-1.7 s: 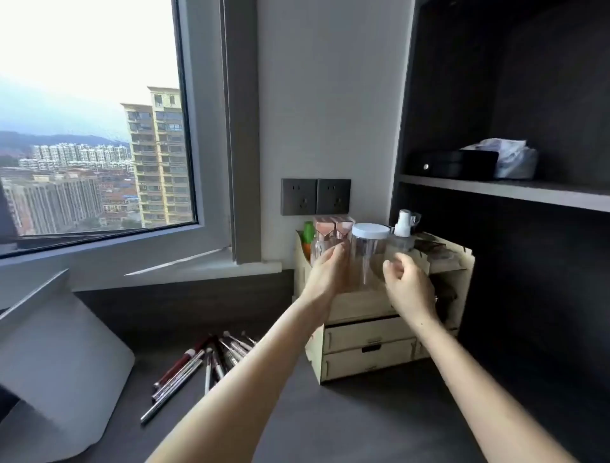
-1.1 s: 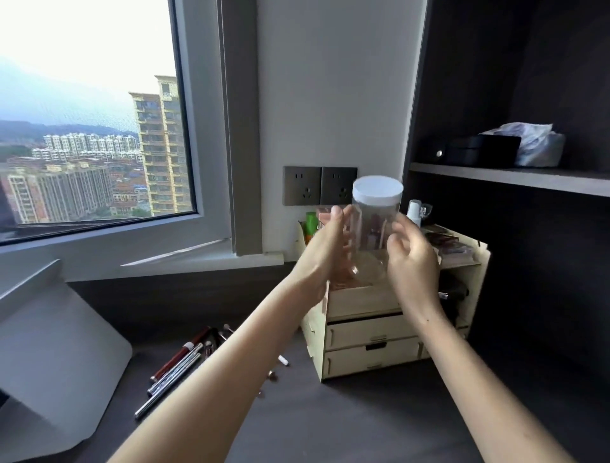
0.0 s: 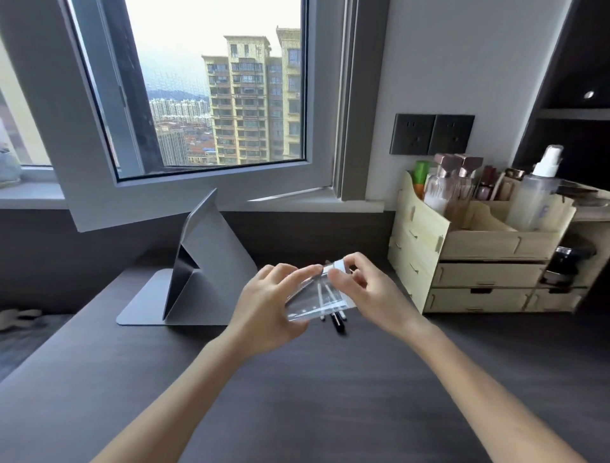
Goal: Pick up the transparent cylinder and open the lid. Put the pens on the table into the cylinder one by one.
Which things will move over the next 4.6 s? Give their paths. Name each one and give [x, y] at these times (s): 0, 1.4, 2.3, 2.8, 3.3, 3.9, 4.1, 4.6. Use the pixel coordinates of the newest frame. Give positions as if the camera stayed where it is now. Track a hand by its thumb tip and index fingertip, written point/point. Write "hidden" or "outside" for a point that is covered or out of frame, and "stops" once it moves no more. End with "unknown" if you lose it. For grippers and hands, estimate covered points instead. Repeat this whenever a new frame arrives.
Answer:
transparent plastic cylinder jar: [310, 296] [269, 292] [282, 293] [294, 307] [280, 293] [283, 292] [282, 296] [273, 287]
white round lid: [345, 283] [370, 324] stops
brown and gold makeup pen: hidden hidden [306, 277] [291, 322] [278, 312] [283, 313] [284, 317] hidden
thick black makeup pen: [337, 321] [337, 321] [337, 321] [337, 321] [329, 306] [386, 255] [323, 271] [275, 306]
left hand: [310, 321]/[320, 264] [293, 313]/[259, 267] [295, 324]/[275, 272] [291, 334]/[285, 282] [283, 321]/[266, 271] [290, 323]/[271, 272] [292, 325]/[273, 273] [284, 317]/[261, 267]
right hand: [328, 267]/[335, 270] [356, 288]/[359, 286] [301, 277]/[300, 276] [318, 316]/[295, 315] [323, 320]/[340, 309] [349, 265]/[351, 264] [301, 277]/[299, 280] [351, 263]/[343, 274]

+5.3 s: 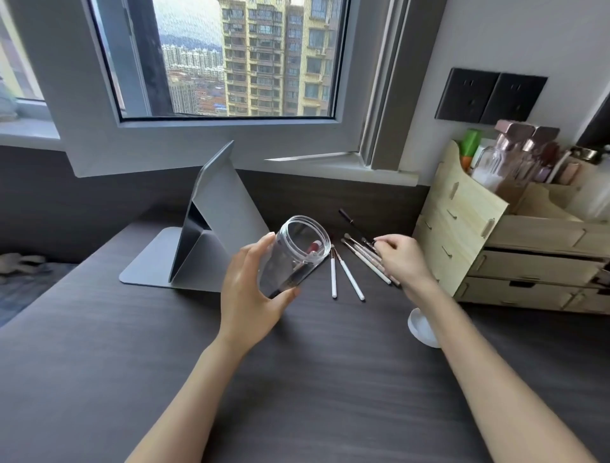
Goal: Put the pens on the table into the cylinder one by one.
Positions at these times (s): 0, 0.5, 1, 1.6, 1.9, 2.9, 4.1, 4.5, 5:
transparent plastic cylinder jar: [292, 258] [313, 276] [302, 264] [287, 256] [300, 266] [251, 242] [303, 273] [309, 277] [266, 246]
thick black makeup pen: [291, 281] [310, 295] [302, 285] [291, 275] [302, 286] [255, 264] [294, 294] [304, 298] [277, 264]
thin black makeup pencil: [360, 234] [350, 288] [309, 278] hidden hidden hidden hidden hidden hidden
pale pink makeup pen: [376, 264] [376, 264] [376, 264] [381, 229] [356, 224] [236, 258] [299, 283] [308, 287] [270, 257]
red makeup pen with silver band: [313, 248] [313, 248] [313, 248] [313, 248] [313, 248] [308, 252] [354, 257] [315, 275] [282, 230]
left hand: [300, 289]/[275, 234] [306, 305]/[301, 247] [305, 298]/[288, 239] [297, 290]/[272, 233] [303, 300]/[287, 241] [283, 271]/[238, 225] [303, 298]/[290, 245] [310, 302]/[297, 249] [289, 277]/[252, 229]
right hand: [379, 245]/[367, 252] [354, 281]/[364, 283] [396, 257]/[390, 261] [390, 250]/[390, 256] [387, 236]/[379, 229] [326, 240]/[312, 232] [378, 261]/[378, 248] [347, 264]/[339, 257] [329, 262]/[319, 257]

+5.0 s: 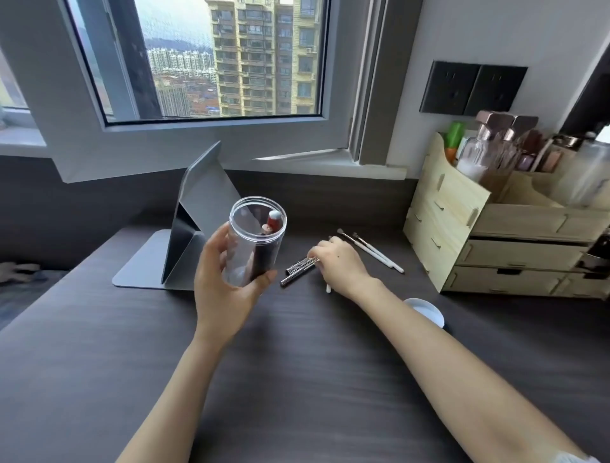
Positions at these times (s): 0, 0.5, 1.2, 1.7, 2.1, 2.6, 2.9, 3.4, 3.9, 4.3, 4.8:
transparent plastic cylinder jar: [254, 243] [260, 245] [290, 271] [276, 253] [258, 244] [281, 255] [313, 279] [301, 275] [282, 259] [280, 257] [296, 268]
thick black makeup pen: [261, 260] [267, 260] [286, 292] [277, 271] [266, 260] [274, 277] [303, 298] [296, 296] [284, 278] [282, 276] [291, 290]
pale pink makeup pen: [255, 253] [260, 256] [269, 260] [275, 263] [259, 256] hidden hidden hidden hidden hidden hidden
red makeup pen with silver band: [271, 227] [279, 230] [305, 271] [294, 242] [278, 228] [298, 248] [323, 276] [311, 261] [300, 247] [298, 243] [315, 256]
slim silver makeup pen: [298, 265] [296, 260] [322, 263] [267, 262] hidden hidden hidden hidden hidden hidden hidden
shiny silver makeup pen: [298, 274] [298, 274] hidden hidden [294, 259] [351, 209] [350, 277] [302, 285] [274, 270] [271, 269] [284, 280]
white makeup brush: [328, 287] [328, 287] [328, 287] [328, 287] [328, 287] [328, 287] [331, 280] [334, 273] [335, 268] [328, 250] [336, 231]
left hand: [278, 273]/[239, 227] [280, 274]/[242, 227] [299, 297]/[281, 244] [289, 285]/[264, 235] [279, 275]/[242, 228] [286, 285]/[264, 233] [309, 302]/[296, 250] [305, 303]/[290, 248] [295, 292]/[269, 242] [293, 291]/[265, 241] [304, 301]/[280, 246]
right hand: [319, 258]/[310, 254] [328, 267]/[322, 263] [308, 262]/[320, 260] [338, 209]/[323, 221] [311, 246]/[306, 247] [370, 231]/[363, 217] [362, 284]/[366, 280] [330, 259]/[316, 268] [329, 257]/[336, 256] [329, 245]/[326, 247] [334, 227]/[332, 228]

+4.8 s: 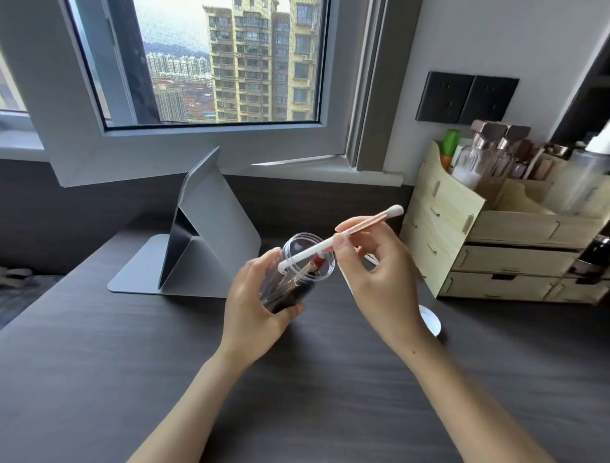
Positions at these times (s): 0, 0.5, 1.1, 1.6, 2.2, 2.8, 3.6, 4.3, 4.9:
transparent plastic cylinder jar: [295, 273] [289, 271] [280, 264] [288, 270] [283, 266] [277, 262] [301, 275] [290, 267] [308, 282]
thick black makeup pen: [291, 295] [288, 292] [281, 282] [288, 289] [283, 285] [277, 281] [295, 297] [286, 287] [304, 303]
red makeup pen with silver band: [315, 262] [307, 256] [299, 250] [309, 258] [303, 253] [296, 248] [322, 266] [308, 256] [331, 274]
shiny silver makeup pen: [284, 285] [280, 283] [269, 276] [276, 284] [272, 277] [264, 274] [286, 285] [275, 278] hidden
white makeup brush: [340, 238] [297, 269] [281, 266] hidden hidden hidden hidden hidden hidden
white makeup brush: hidden hidden [333, 264] [353, 215] [283, 264] hidden hidden hidden hidden
white makeup brush: [346, 265] [346, 265] [346, 265] [346, 265] [346, 265] [329, 262] [320, 255] [292, 257] [314, 271]
white makeup brush: [359, 252] [359, 252] [359, 252] [359, 252] hidden hidden hidden [352, 251] [395, 208]
left hand: [304, 306]/[280, 251] [303, 304]/[279, 252] [292, 297]/[266, 246] [296, 303]/[275, 251] [293, 299]/[272, 246] [288, 296]/[262, 244] [305, 309]/[289, 254] [296, 301]/[275, 247] [314, 316]/[297, 256]
right hand: [335, 233]/[333, 233] [316, 242]/[308, 242] [338, 263]/[341, 263] [358, 209]/[379, 190] [353, 240]/[351, 244] [330, 257]/[332, 260] [347, 236]/[335, 252] [360, 253]/[362, 251] [368, 225]/[369, 217]

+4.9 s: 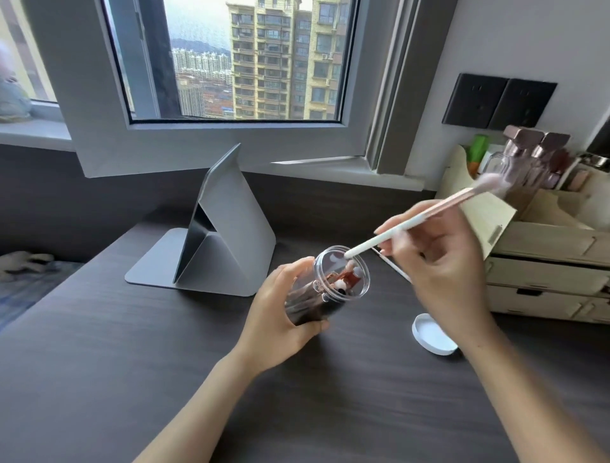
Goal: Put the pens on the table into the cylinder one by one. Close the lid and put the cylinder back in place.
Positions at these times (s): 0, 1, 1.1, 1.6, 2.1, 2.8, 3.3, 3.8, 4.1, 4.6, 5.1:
transparent plastic cylinder jar: [325, 286] [311, 287] [307, 287] [322, 298] [326, 300] [323, 301] [322, 306] stops
white round lid: [436, 333] [436, 333] [436, 333] [436, 333] [436, 333] [425, 328] [338, 257] [326, 263] [326, 264] [316, 269] [324, 264]
thick black makeup pen: [319, 307] [313, 299] [310, 298] [325, 316] [329, 314] [323, 321] stops
red makeup pen with silver band: [349, 280] [331, 255] [327, 250] [338, 257] [342, 262] [339, 264] hidden hidden hidden hidden hidden
white makeup brush: [335, 277] [320, 253] [315, 250] hidden hidden hidden hidden hidden hidden hidden hidden
white makeup brush: [424, 216] [305, 258] [301, 256] hidden hidden hidden hidden hidden hidden hidden hidden
white makeup brush: [396, 266] [380, 261] [379, 257] [377, 192] [323, 267] [321, 270] hidden hidden hidden hidden hidden
left hand: [329, 321]/[315, 259] [327, 313]/[303, 254] [325, 311]/[299, 252] [336, 323]/[313, 265] [337, 327]/[318, 266] [335, 319]/[313, 257] [335, 318]/[316, 262] stops
right hand: [393, 231]/[395, 223] [396, 263]/[393, 259] [393, 260]/[391, 257] [359, 199]/[359, 199] [341, 218]/[326, 191] [403, 338]/[396, 296] [336, 268]/[357, 258] [312, 283]/[319, 232] [316, 278]/[301, 234] [294, 261]/[287, 214] [305, 271]/[307, 233]

